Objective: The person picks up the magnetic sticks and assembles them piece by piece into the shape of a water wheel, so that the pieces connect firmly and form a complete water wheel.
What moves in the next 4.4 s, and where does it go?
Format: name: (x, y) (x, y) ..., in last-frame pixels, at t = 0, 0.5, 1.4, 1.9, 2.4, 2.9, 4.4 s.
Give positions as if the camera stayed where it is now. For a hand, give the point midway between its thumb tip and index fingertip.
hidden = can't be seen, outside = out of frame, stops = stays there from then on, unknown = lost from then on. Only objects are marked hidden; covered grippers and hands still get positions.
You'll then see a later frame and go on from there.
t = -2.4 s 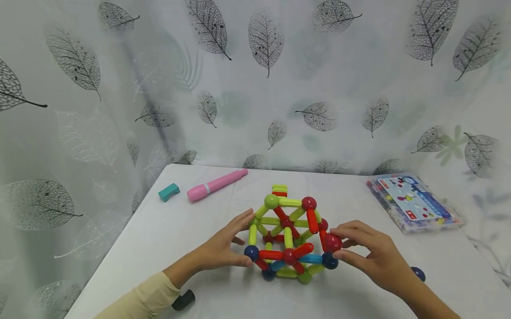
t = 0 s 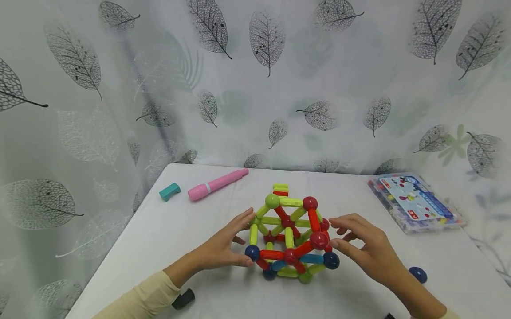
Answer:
dark blue magnetic ball: (418, 275) (418, 275) (418, 275) (418, 275) (418, 275) (418, 275) (407, 260)
red magnetic stick: hidden hidden hidden hidden (232, 214) (278, 245) (282, 248)
left hand: (259, 236) (254, 198) (281, 204) (274, 205) (236, 218) (278, 248) (257, 236)
right hand: (333, 233) (336, 232) (342, 244) (346, 244) (346, 248) (345, 251) (404, 260)

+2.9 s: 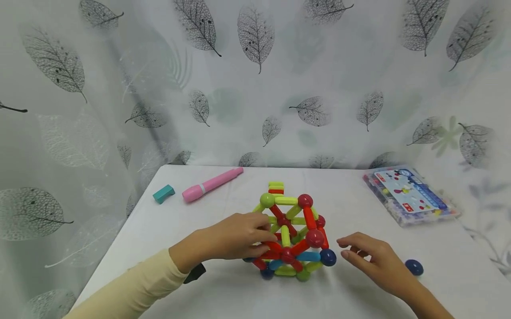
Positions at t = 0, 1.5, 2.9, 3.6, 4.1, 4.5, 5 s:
dark blue magnetic ball: (414, 267) (402, 254) (264, 237) stops
left hand: (273, 248) (251, 237) (250, 237) (249, 232) (259, 195) (275, 202) (268, 204)
right hand: (340, 249) (399, 255) (265, 243) (287, 236) (332, 245) (336, 252) (334, 248)

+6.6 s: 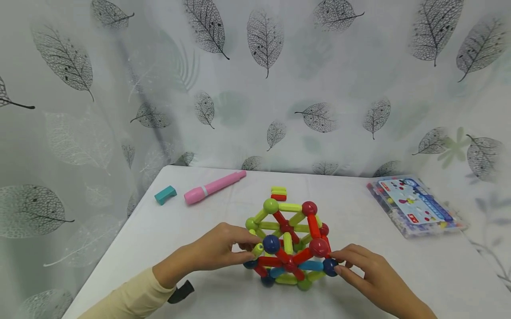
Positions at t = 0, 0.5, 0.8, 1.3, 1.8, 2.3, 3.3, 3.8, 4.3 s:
red magnetic stick: (279, 198) (279, 198) (279, 198) (279, 198) (276, 197) (279, 198) (296, 239) (293, 243) (295, 246)
left hand: (262, 252) (263, 255) (255, 242) stops
right hand: (332, 265) (332, 265) (339, 242) (303, 198) (281, 203) (284, 202) (301, 244) (295, 248) (299, 210)

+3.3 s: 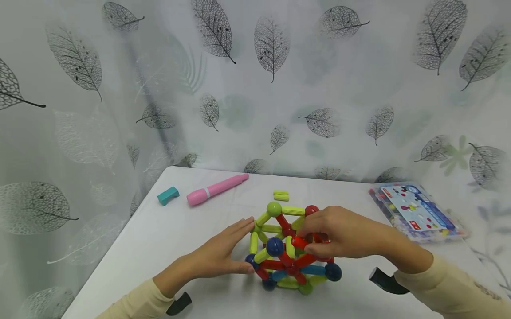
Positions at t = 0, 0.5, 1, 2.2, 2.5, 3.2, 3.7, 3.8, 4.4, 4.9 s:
lime green magnetic stick: (281, 198) (281, 198) (281, 198) (279, 199) (279, 199) (279, 199) (280, 199) (290, 193) (291, 181) (269, 231)
right hand: (304, 247) (299, 251) (302, 213) (283, 202) (282, 202) (283, 202) (286, 202) (289, 197) (293, 187) (274, 231)

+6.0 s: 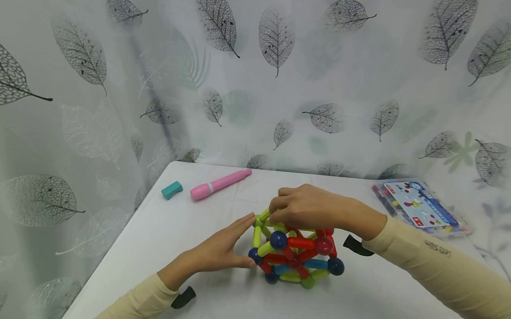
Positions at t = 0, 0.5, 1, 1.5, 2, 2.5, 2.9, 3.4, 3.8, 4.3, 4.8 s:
red magnetic ball: (323, 245) (323, 245) (323, 245) (323, 245) (323, 245) (325, 244) (324, 240) (324, 231) stops
dark blue magnetic ball: (279, 240) (279, 240) (279, 240) (279, 240) (279, 240) (279, 240) (279, 236) (280, 226) stops
red magnetic stick: (287, 253) (287, 253) (287, 253) (287, 253) (287, 253) (289, 252) (289, 248) (289, 241) stops
lime green magnetic stick: (264, 249) (264, 249) (264, 249) (264, 249) (264, 249) (267, 249) (267, 246) (267, 238) stops
red magnetic stick: (301, 243) (301, 243) (301, 243) (301, 243) (301, 243) (303, 242) (303, 239) (302, 228) stops
lime green magnetic stick: (279, 226) (279, 226) (279, 221) (278, 220) (278, 220) (278, 220) (278, 217) (279, 209) stops
right hand: (279, 230) (281, 229) (289, 220) (329, 204) (339, 240) (337, 247) (336, 245) (336, 240) stops

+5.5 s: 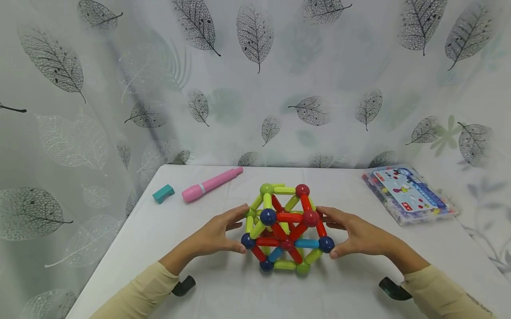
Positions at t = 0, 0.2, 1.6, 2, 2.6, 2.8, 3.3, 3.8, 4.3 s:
magnetic stick-and-ball wheel: (287, 229) (287, 227) (284, 217) (283, 210) (282, 203) stops
red magnetic ball: (311, 218) (311, 215) (307, 214) (306, 205) (304, 196) stops
dark blue magnetic ball: (268, 217) (268, 214) (267, 213) (267, 204) (266, 196) stops
red magnetic stick: (279, 231) (278, 228) (277, 225) (276, 216) (276, 207) stops
lime green magnetic stick: (257, 229) (257, 227) (257, 224) (257, 215) (258, 206) stops
red magnetic stick: (290, 217) (290, 214) (287, 213) (287, 205) (286, 196) stops
lime green magnetic stick: (267, 201) (267, 199) (267, 196) (266, 189) (266, 181) stops
left hand: (251, 228) (251, 225) (250, 218) (251, 212) stops
right hand: (323, 229) (323, 227) (319, 218) (318, 211) stops

